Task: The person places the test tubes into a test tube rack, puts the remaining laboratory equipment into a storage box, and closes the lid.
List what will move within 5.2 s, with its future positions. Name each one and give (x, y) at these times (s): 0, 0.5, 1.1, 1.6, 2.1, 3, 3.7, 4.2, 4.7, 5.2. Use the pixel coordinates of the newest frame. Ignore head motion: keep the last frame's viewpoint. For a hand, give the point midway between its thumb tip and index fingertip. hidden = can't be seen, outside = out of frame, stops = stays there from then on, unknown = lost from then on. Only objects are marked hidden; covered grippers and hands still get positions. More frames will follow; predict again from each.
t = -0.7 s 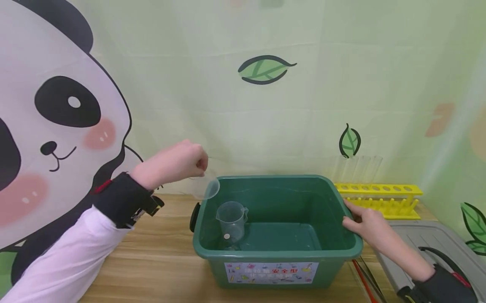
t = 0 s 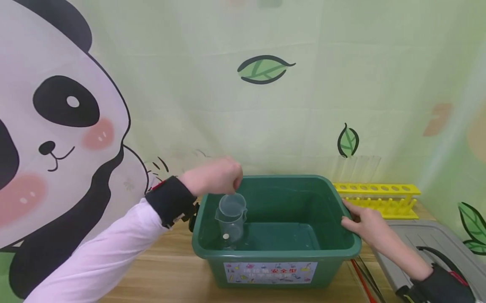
clear plastic funnel: (233, 204) (239, 227) (235, 243) hidden hidden hidden (249, 243) hidden hidden hidden
left hand: (227, 183) (238, 204) (241, 229) (233, 232) (231, 237) (242, 238) (249, 228) (256, 218) (257, 210) (257, 208)

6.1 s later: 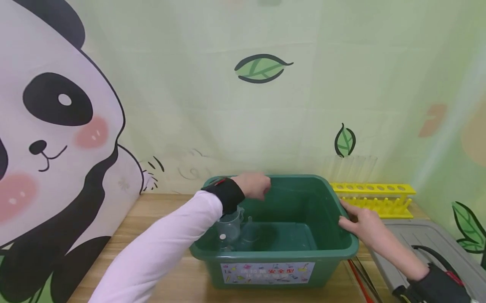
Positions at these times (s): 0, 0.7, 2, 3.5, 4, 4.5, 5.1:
left hand: (257, 194) (226, 178) (206, 191) stops
right hand: (328, 205) (328, 205) (329, 205) (358, 281) (360, 284) unknown

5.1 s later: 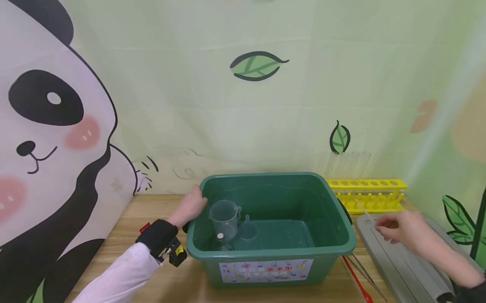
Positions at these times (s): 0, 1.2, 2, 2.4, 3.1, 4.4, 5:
clear plastic dropper: (374, 223) (327, 184) (279, 190) (278, 200) (276, 214) (267, 223) (273, 223)
right hand: (363, 224) (305, 180) (277, 184) (272, 187) (268, 203) (266, 217) (265, 214)

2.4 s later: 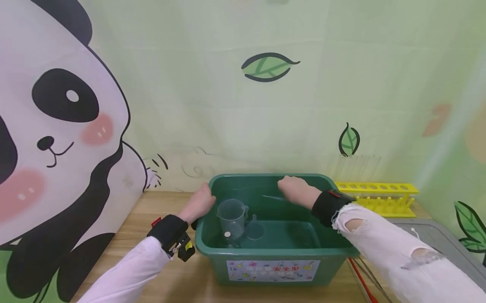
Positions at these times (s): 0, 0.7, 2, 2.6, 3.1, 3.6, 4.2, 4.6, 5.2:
clear plastic dropper: (286, 200) (282, 215) (274, 223) (280, 224) (286, 225) stops
right hand: (280, 188) (275, 203) (272, 217) (272, 215) (276, 201) (295, 169) (331, 159) (357, 166) (359, 218)

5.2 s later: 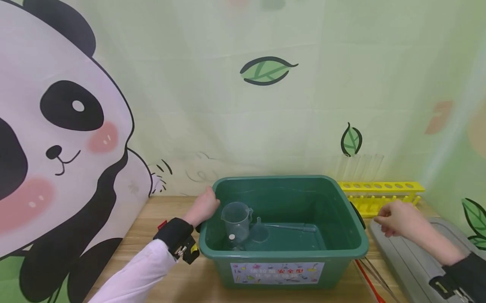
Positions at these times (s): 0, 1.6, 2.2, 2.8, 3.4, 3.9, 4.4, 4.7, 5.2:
clear plastic dropper: hidden hidden hidden (391, 251) (393, 203) (364, 185) (328, 188) (303, 193) (297, 209)

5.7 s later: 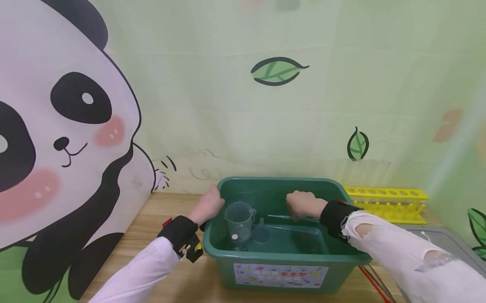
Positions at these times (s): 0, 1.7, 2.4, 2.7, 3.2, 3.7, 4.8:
clear plastic dropper: (296, 218) (286, 226) (290, 226) (291, 226) stops
right hand: (288, 209) (281, 220) (281, 217) (280, 214) (286, 203) (288, 190) (316, 173)

